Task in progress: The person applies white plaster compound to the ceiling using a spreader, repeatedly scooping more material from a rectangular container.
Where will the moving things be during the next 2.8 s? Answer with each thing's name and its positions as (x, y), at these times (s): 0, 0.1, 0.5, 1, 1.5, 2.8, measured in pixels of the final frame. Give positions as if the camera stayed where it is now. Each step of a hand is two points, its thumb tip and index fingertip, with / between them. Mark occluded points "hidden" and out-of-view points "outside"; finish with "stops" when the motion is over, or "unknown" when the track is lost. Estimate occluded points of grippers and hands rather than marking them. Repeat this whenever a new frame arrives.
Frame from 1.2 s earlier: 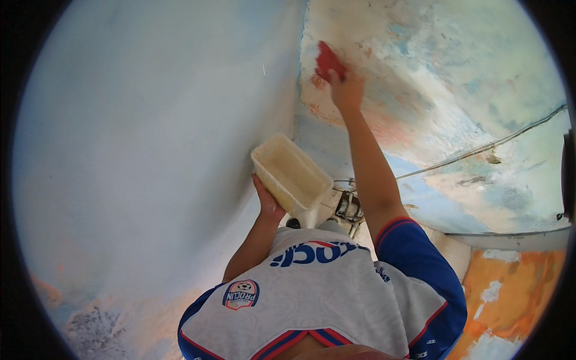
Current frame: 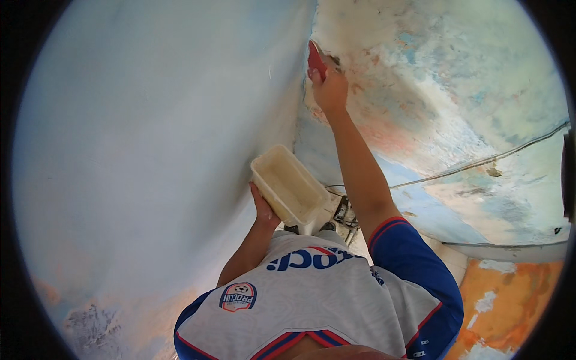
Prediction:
red plastic spreader: (316, 61) (333, 70) (334, 67) (344, 93) (319, 97) (320, 84)
right hand: (317, 75)/(324, 71) (331, 78)/(334, 79) (334, 75)/(339, 73) (331, 98)/(337, 97) (316, 100)/(320, 100) (322, 91)/(327, 89)

